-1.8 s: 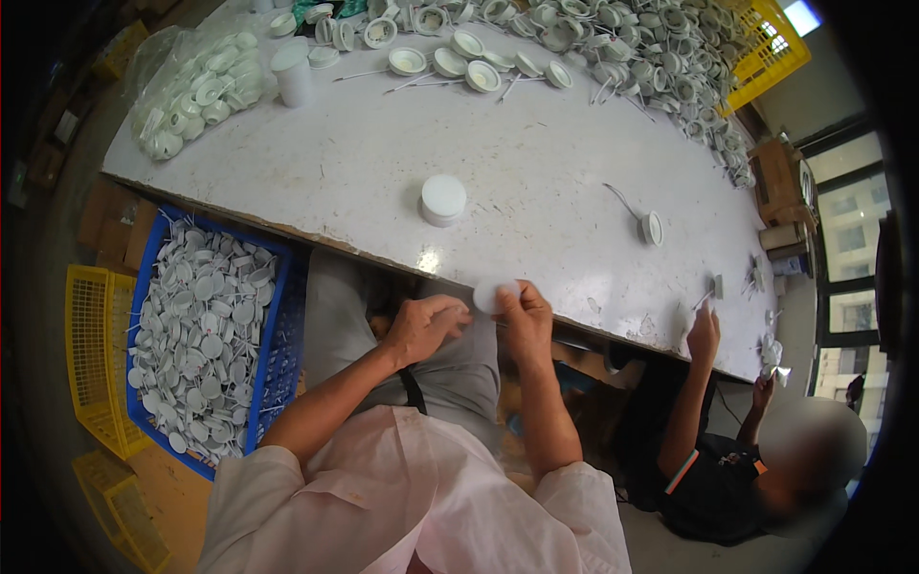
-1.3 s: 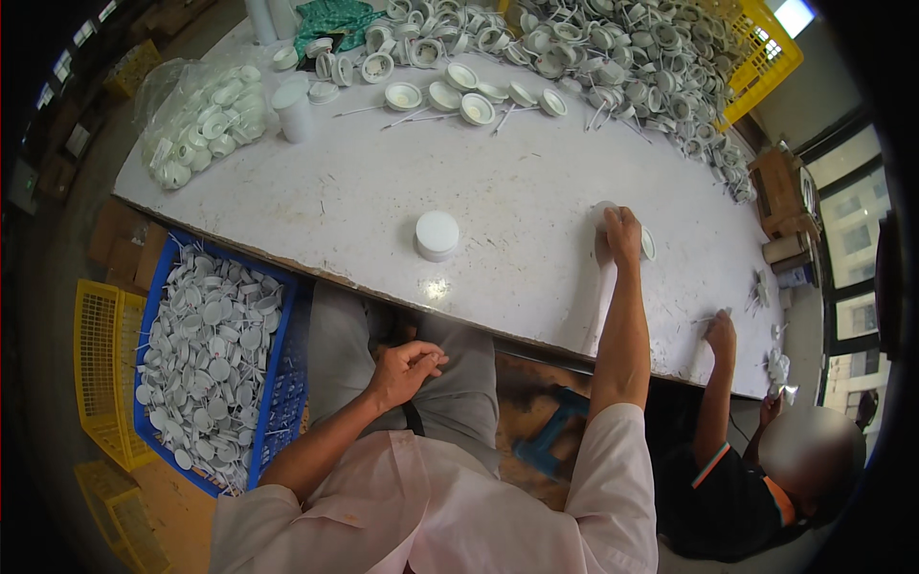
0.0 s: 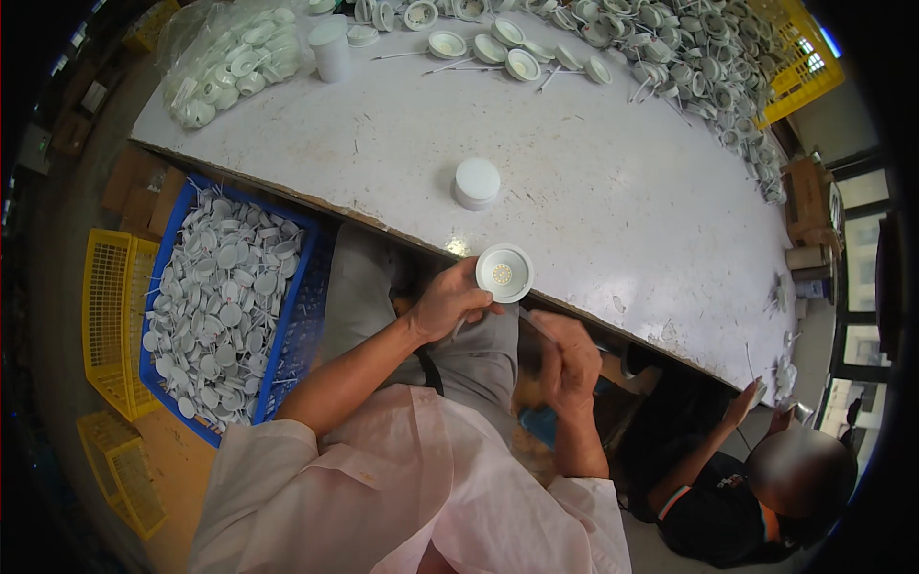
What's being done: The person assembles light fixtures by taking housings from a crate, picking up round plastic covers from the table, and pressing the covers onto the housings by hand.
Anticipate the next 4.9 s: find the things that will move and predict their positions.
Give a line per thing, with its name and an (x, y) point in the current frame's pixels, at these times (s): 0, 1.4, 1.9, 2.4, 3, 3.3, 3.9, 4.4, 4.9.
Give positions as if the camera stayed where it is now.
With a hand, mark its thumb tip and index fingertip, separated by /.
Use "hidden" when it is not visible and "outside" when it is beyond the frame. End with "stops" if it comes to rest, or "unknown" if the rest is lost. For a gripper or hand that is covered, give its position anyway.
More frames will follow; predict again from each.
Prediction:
round white plastic cover: (534, 321) (495, 277) (489, 281) (485, 278) (450, 277) (282, 263) hidden hidden hidden
white light housing with wire: (504, 273) (489, 280) (481, 283) (474, 279) (430, 280) (269, 267) hidden hidden hidden
left hand: (490, 293)/(500, 267) (483, 293)/(490, 274) (477, 291)/(485, 279) (472, 284)/(480, 271) (444, 282)/(440, 264) (276, 266)/(279, 264) (203, 332)/(205, 331) (294, 293)/(306, 294) (374, 289)/(386, 293)
right hand: (546, 339)/(540, 321) (499, 310)/(494, 291) (494, 308)/(487, 292) (505, 309)/(531, 256) (461, 283)/(461, 268) (491, 271)/(490, 253) (502, 279)/(498, 268) (511, 279)/(515, 266) (539, 293)/(543, 281)

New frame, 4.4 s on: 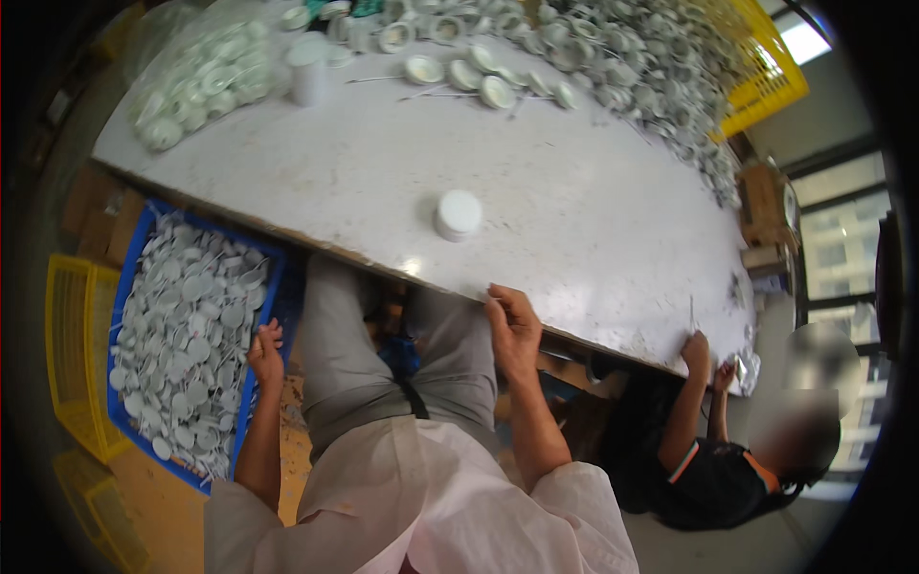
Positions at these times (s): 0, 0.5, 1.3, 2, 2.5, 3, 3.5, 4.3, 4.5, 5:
white light housing with wire: hidden hidden hidden hidden hidden (649, 273) (628, 261) (502, 353) (465, 331) (411, 287)
left hand: (265, 328)/(276, 328) (350, 321)/(360, 324) (389, 340)/(388, 330) (393, 336)/(391, 328) (400, 345)/(399, 334) (394, 345)/(395, 333) (388, 341)/(389, 331) (460, 383)/(483, 327) (435, 376)/(465, 307) (414, 323)/(400, 264)
right hand: (490, 305)/(493, 293) (517, 317)/(519, 305) (561, 288)/(562, 279) (554, 285)/(555, 277) (554, 287)/(555, 280) (595, 265)/(608, 254) (607, 261)/(642, 261) (492, 376)/(518, 296) (478, 352)/(485, 279) (466, 214)/(485, 218)

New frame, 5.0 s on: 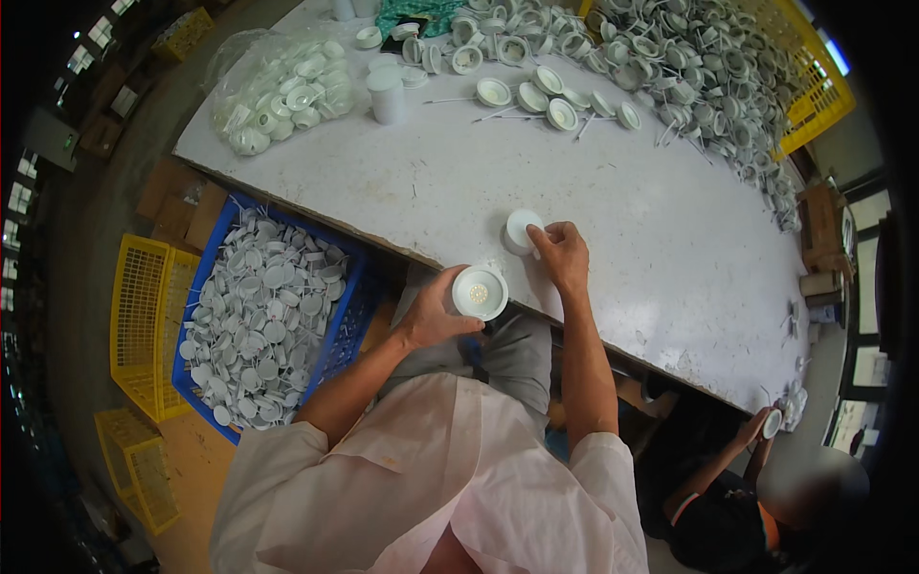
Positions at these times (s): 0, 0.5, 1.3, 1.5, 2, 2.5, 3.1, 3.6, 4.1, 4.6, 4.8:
white light housing with wire: (478, 293) (475, 293) (471, 278) (474, 279) (472, 282) (471, 287) (442, 299) (298, 336) hidden hidden hidden
round white plastic cover: (524, 227) (546, 230) (501, 278) (482, 281) (471, 280) (471, 285) (438, 298) (298, 335) hidden hidden hidden
left hand: (478, 325)/(471, 272) (476, 322)/(469, 271) (476, 313)/(458, 256) (477, 307)/(463, 259) (467, 291)/(460, 261) (464, 294)/(463, 266) (445, 286)/(446, 284) (288, 334)/(291, 338) (319, 344)/(317, 344) (364, 306)/(369, 304) (374, 310)/(377, 306)
right hand: (532, 230)/(550, 234) (558, 233)/(559, 242) (513, 280)/(518, 285) (497, 281)/(504, 281) (482, 282)/(495, 280) (481, 287)/(496, 288) (461, 301)/(475, 299) (510, 305)/(512, 304) (532, 310)/(532, 312) (544, 311)/(550, 306) (629, 319)/(648, 312)

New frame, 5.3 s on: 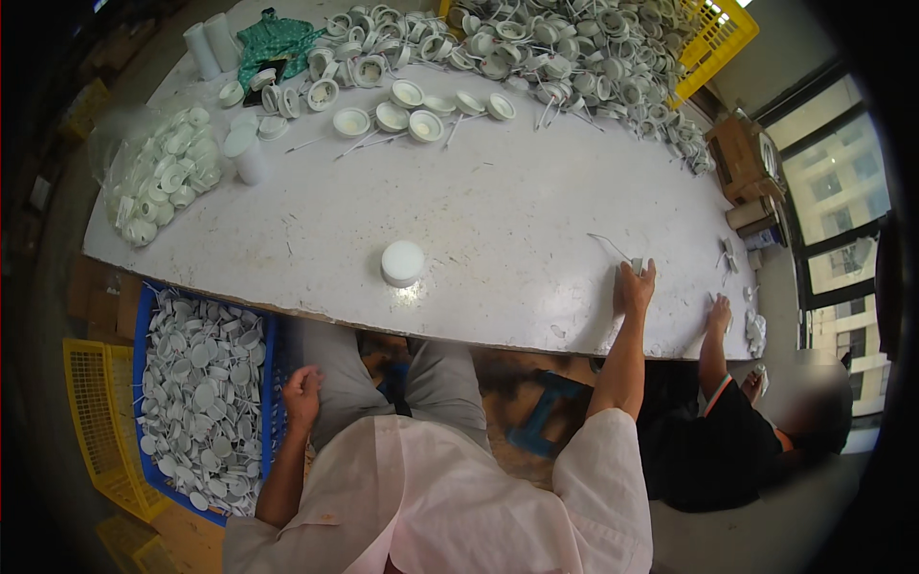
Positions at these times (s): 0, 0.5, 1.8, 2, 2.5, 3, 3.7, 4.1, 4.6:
white light housing with wire: (638, 267) (484, 328) (366, 329) (364, 329) (360, 325) (360, 328) (358, 331) (358, 330) (360, 338)
round white plastic cover: (402, 260) (402, 260) (410, 256) (419, 260) (413, 292) (386, 322) (362, 327) (361, 326) (364, 334)
left hand: (310, 375)/(313, 368) (460, 351)/(455, 298) (378, 352)/(367, 313) (378, 353)/(365, 314) (372, 345)/(358, 312) (369, 344)/(364, 316) (365, 335)/(364, 320) stops
right hand: (621, 264)/(651, 261) (479, 328)/(503, 285) (427, 246)/(436, 253) (435, 251)/(441, 260) (429, 294)/(425, 282) (423, 323)/(413, 308) (394, 347)/(374, 329) (393, 348)/(370, 331) (387, 355)/(375, 338)

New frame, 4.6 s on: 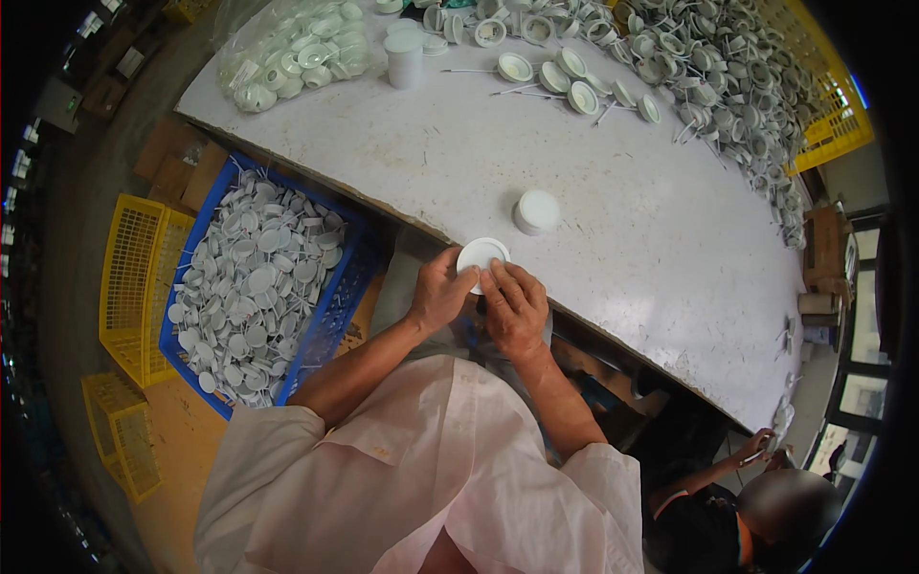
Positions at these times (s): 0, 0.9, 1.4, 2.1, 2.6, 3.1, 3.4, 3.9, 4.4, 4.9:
white light housing with wire: (482, 265) (294, 327) hidden hidden hidden hidden hidden hidden hidden hidden
round white plastic cover: (482, 264) (293, 326) hidden hidden hidden hidden hidden hidden hidden hidden
white light housing with wire: hidden hidden hidden (707, 297) (710, 292) (653, 324) (563, 349) (492, 308) (496, 309) (517, 288)
round white plastic cover: (538, 208) (538, 208) (538, 208) (538, 208) (538, 208) (538, 208) (538, 208) (538, 208) (540, 210) (570, 254)
left hand: (475, 270)/(474, 258) (287, 322)/(289, 335) (238, 399)/(231, 402) (358, 322)/(359, 316) (374, 310)/(376, 304) (523, 365)/(547, 327) (521, 379)/(540, 318) (476, 340)/(480, 291) (480, 339)/(482, 290) (495, 325)/(495, 269)
right hand: (491, 294)/(489, 272) (505, 301)/(499, 286) (496, 308)/(489, 295) (541, 313)/(545, 297) (694, 285)/(724, 301) (618, 343)/(674, 304) (535, 380)/(560, 316) (551, 224)/(566, 225) (556, 215)/(556, 230) (572, 265)/(570, 256)

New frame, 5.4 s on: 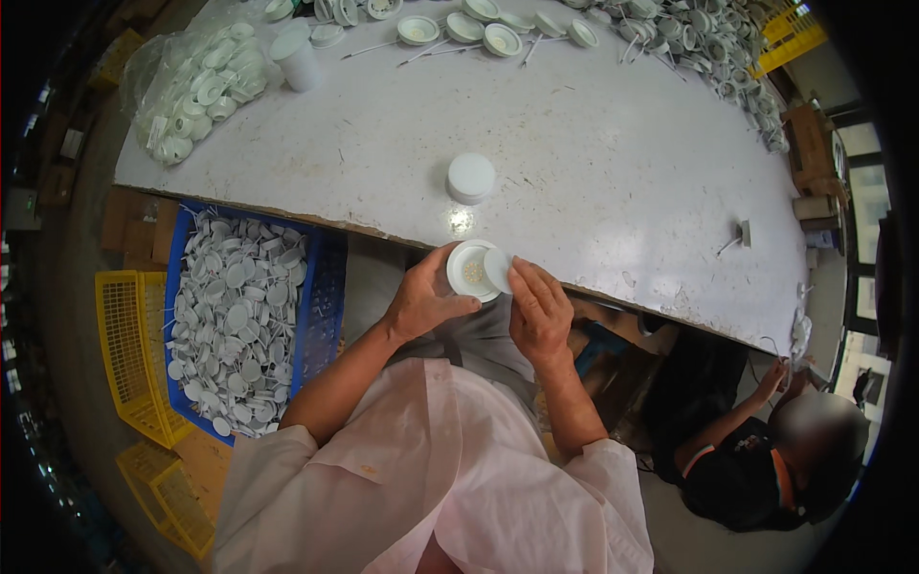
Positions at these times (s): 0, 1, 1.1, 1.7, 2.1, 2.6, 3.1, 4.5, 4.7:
white light housing with wire: (475, 271) (470, 271) (472, 276) (447, 272) (328, 291) hidden hidden hidden hidden
round white plastic cover: (498, 270) (473, 269) (474, 273) (456, 268) (349, 282) hidden hidden hidden hidden
white light housing with wire: hidden hidden hidden hidden hidden hidden (649, 239) (462, 271) (423, 264)
left hand: (479, 305)/(467, 247) (470, 273)/(468, 247) (468, 276)/(470, 251) (455, 259)/(463, 253) (344, 277)/(353, 276) (233, 378)/(233, 381) (282, 355)/(288, 357) (489, 311)/(472, 234) (456, 302)/(433, 231)
right hand: (521, 291)/(515, 269) (495, 301)/(480, 275) (493, 302)/(481, 280) (485, 301)/(476, 276) (481, 296)/(475, 272) (438, 297)/(425, 286) (459, 308)/(451, 295) (467, 303)/(496, 232) (474, 300)/(487, 216)

